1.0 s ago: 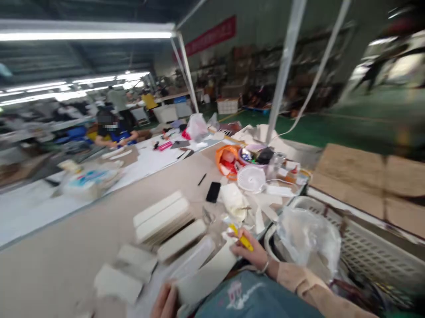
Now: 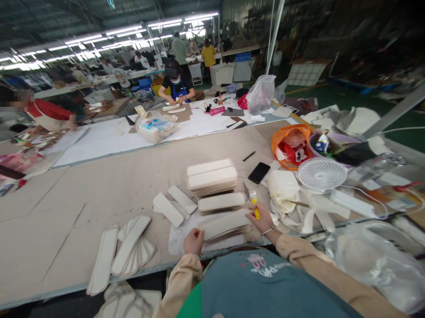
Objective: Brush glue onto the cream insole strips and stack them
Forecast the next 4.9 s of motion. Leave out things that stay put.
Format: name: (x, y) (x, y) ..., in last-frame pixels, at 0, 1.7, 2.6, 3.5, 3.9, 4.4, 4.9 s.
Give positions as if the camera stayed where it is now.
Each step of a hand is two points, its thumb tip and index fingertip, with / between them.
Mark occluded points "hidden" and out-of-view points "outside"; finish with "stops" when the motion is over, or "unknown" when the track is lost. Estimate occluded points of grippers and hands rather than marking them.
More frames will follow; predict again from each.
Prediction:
cream insole strip: (226, 224) (224, 225) (243, 216) (266, 217) (272, 218) (253, 214) (238, 209)
yellow-handled glue brush: (256, 208) (253, 209) (279, 207) (319, 207) (320, 209) (294, 206) (278, 198)
left hand: (202, 231)/(203, 236) (203, 228)/(201, 229) (233, 200)/(225, 196) (239, 220)/(238, 215) (237, 221)/(239, 217) (228, 219)/(222, 212) (217, 213)/(214, 209)
right hand: (248, 214)/(253, 210) (248, 214)/(250, 211) (270, 216)/(278, 211) (305, 207)/(316, 208) (306, 209)/(317, 211) (282, 206)/(291, 207) (269, 199)/(278, 201)

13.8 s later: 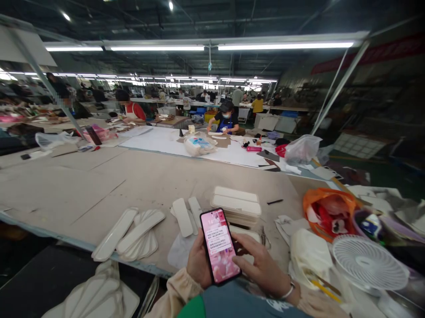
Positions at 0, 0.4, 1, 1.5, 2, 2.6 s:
right hand: (236, 258)/(228, 234) (239, 257)/(230, 247) (241, 262)/(231, 251) stops

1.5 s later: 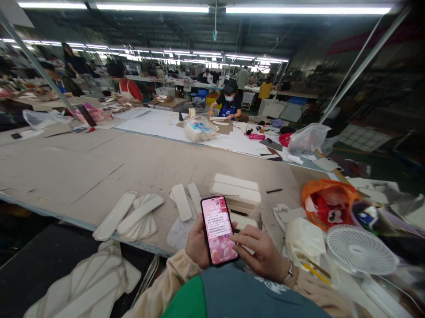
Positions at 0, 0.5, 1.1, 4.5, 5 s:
black smartphone: (219, 231) (220, 229) (219, 228) (195, 225) (194, 230)
left hand: (205, 213)/(229, 213) (206, 212)/(229, 212) (205, 212)/(229, 211) (178, 213)/(199, 204) (177, 216)/(202, 210)

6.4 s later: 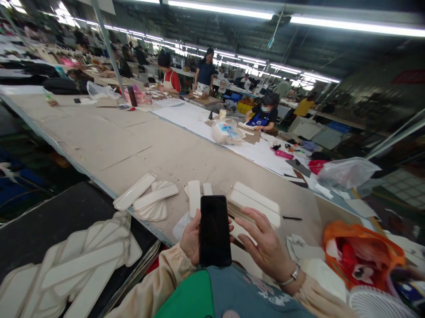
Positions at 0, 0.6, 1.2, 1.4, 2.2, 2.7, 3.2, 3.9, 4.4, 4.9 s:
left hand: (203, 210)/(226, 214) (199, 210)/(225, 216) (201, 212)/(232, 219) (203, 213)/(234, 220) (198, 212)/(229, 221) (202, 211)/(233, 220) (205, 210)/(232, 218) (205, 210)/(232, 219) (204, 210)/(234, 223) (197, 204)/(227, 212)
right hand: (244, 235)/(236, 221) (244, 240)/(236, 226) (239, 247)/(231, 234) (241, 246)/(233, 233) (238, 250)/(230, 236) (231, 253)/(223, 240) (226, 241)/(219, 225) (239, 236)/(234, 232) (244, 243)/(237, 237) (240, 247)/(235, 242)

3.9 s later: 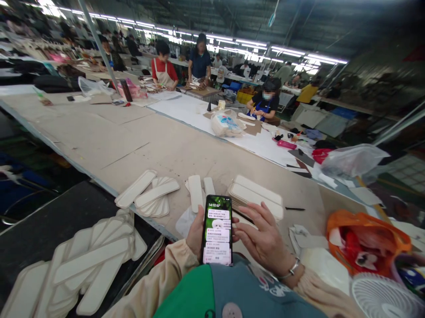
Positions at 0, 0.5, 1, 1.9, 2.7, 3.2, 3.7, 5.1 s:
black smartphone: (218, 231) (219, 231) (213, 223) (218, 215) (219, 219) (216, 218) stops
left hand: (204, 206)/(233, 215) (204, 206)/(235, 218) (196, 201)/(228, 207) (200, 192)/(236, 200) (203, 196)/(236, 204) (199, 196)/(228, 200) (200, 197)/(233, 206) (200, 197)/(232, 206)
right hand: (241, 232)/(235, 227) (246, 239)/(238, 232) (242, 243)/(236, 238) (224, 261)/(215, 242) (224, 261)/(215, 238) (245, 248)/(242, 243) (230, 267)/(222, 249) (220, 263)/(211, 246)

